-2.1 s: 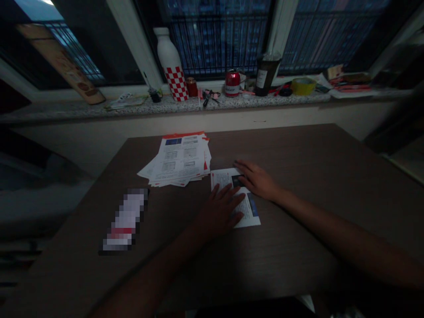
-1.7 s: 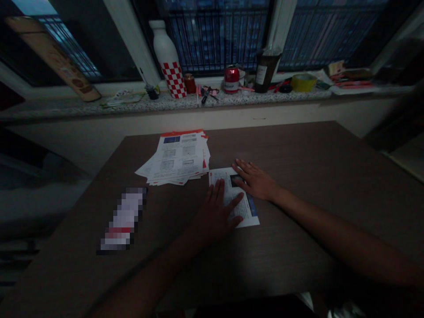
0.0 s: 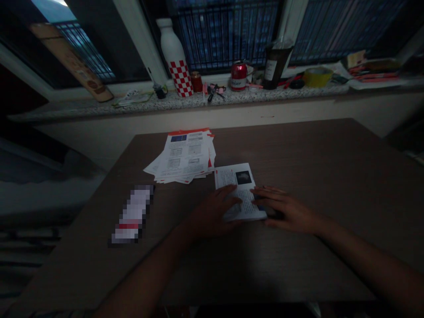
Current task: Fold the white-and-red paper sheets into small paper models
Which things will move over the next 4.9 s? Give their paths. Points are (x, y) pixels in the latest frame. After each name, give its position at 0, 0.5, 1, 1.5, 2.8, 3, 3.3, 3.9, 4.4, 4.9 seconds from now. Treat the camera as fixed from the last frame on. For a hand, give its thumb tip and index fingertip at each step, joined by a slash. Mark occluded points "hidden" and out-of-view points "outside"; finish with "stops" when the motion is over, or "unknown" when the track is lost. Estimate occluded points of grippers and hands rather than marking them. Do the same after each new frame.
left hand: (238, 225)/(241, 204) (238, 229)/(242, 209) (227, 206)/(235, 201) (230, 203)/(234, 199) (229, 193)/(235, 182) (228, 194)/(235, 183) (229, 190)/(234, 184) (228, 187)/(232, 181) (228, 188)/(232, 180) (227, 187)/(228, 181)
right hand: (264, 224)/(252, 205) (264, 209)/(253, 206) (265, 210)/(257, 199) (265, 197)/(260, 196) (255, 181)/(253, 175) (255, 183)/(255, 177) (255, 185)/(255, 178) (254, 184)/(255, 178) (257, 182)/(256, 178) (256, 182)/(257, 178)

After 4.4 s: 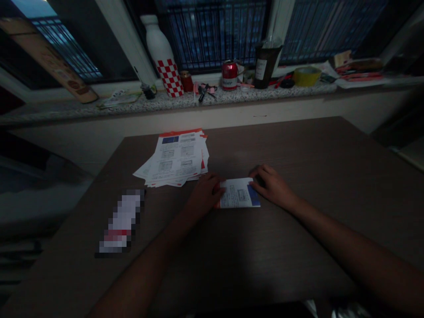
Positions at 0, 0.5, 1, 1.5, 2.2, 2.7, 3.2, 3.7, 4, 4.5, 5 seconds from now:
left hand: (222, 189)/(226, 181) (222, 188)/(223, 182) (220, 184)/(222, 182) (219, 184)/(220, 182) (219, 184)/(219, 182) (219, 184)/(219, 180) (222, 186)/(227, 189) (233, 196)/(231, 188) (232, 199)/(234, 186) stops

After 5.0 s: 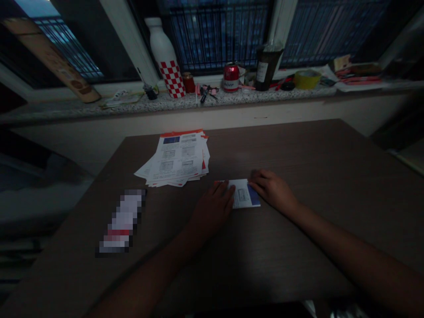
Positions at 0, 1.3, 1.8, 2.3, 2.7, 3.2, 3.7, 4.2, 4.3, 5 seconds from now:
white-and-red printed paper sheet: (237, 193) (236, 195) (236, 194) (236, 194) (236, 194) (234, 204) stops
left hand: (233, 200)/(235, 187) (233, 203)/(235, 186) (234, 205)/(233, 186) (228, 204)/(231, 185) (226, 204)/(228, 185) (233, 217)/(239, 194) (236, 217)/(237, 190) (238, 217)/(233, 187) stops
right hand: (251, 184)/(248, 183) (237, 204)/(235, 181) (240, 205)/(239, 179) (250, 203)/(248, 178) (251, 205)/(245, 181) (255, 201)/(240, 190) (250, 209)/(240, 188) (249, 208)/(244, 184) (249, 207)/(245, 181) (246, 209)/(240, 185)

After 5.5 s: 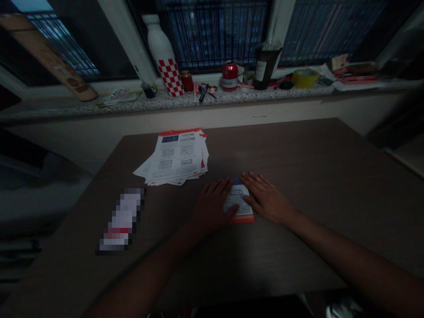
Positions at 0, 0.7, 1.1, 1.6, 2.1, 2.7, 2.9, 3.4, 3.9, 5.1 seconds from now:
right hand: (244, 198)/(239, 178) (244, 196)/(239, 176) (249, 191)/(241, 176) (244, 173)/(244, 174) (245, 183)/(247, 180) (253, 212)/(252, 203) (255, 213)/(248, 197) (251, 213)/(242, 185) (251, 217)/(242, 185) (238, 200)/(236, 174)

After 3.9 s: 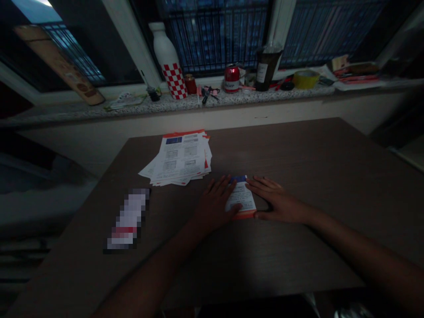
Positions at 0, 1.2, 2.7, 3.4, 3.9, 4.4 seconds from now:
white-and-red printed paper sheet: (241, 197) (240, 196) (235, 183) (235, 183) (231, 181) (230, 179)
left hand: (240, 206)/(237, 182) (238, 203)/(235, 183) (237, 205)/(240, 195) (228, 197)/(239, 182) (219, 191)/(218, 187) (223, 201)/(235, 194)
right hand: (255, 217)/(246, 185) (241, 200)/(240, 175) (257, 200)/(249, 189) (256, 203)/(246, 193) (259, 204)/(252, 194) (259, 203)/(252, 193)

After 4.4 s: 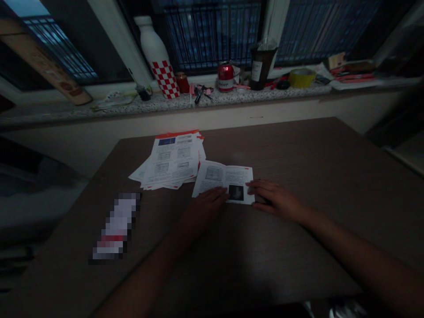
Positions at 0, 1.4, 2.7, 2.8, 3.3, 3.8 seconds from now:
left hand: (217, 204)/(230, 197) (226, 209)/(234, 197) (234, 221)/(240, 209) (235, 221)/(239, 210) (233, 217)/(237, 208) (235, 219)/(241, 203)
right hand: (254, 206)/(247, 196) (259, 202)/(247, 194) (247, 182)/(249, 184) (244, 181)/(246, 183) (238, 179)/(240, 179) (237, 180)/(240, 179)

